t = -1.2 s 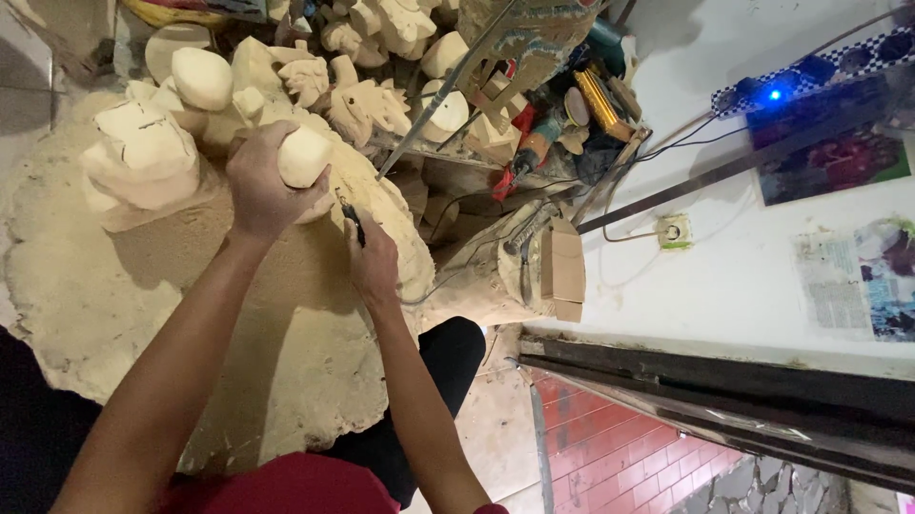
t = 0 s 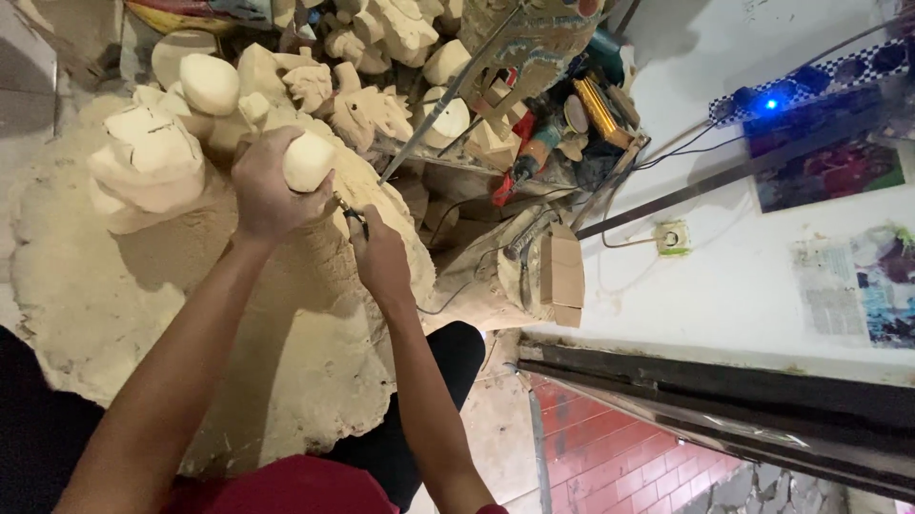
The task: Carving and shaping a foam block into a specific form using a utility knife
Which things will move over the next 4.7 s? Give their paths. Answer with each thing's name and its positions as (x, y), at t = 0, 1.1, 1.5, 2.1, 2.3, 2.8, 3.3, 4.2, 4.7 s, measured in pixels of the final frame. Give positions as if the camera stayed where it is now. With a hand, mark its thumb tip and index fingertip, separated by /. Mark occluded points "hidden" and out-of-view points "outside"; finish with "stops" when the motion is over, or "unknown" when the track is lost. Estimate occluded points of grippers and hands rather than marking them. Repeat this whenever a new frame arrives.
right hand: (351, 220)/(354, 215) (353, 237)/(351, 237) (350, 237)/(349, 237) (348, 242)/(346, 238) (344, 239)/(339, 236) (351, 226)/(356, 237) (343, 233)/(345, 234) (349, 223)/(343, 239) (350, 228)/(347, 240)

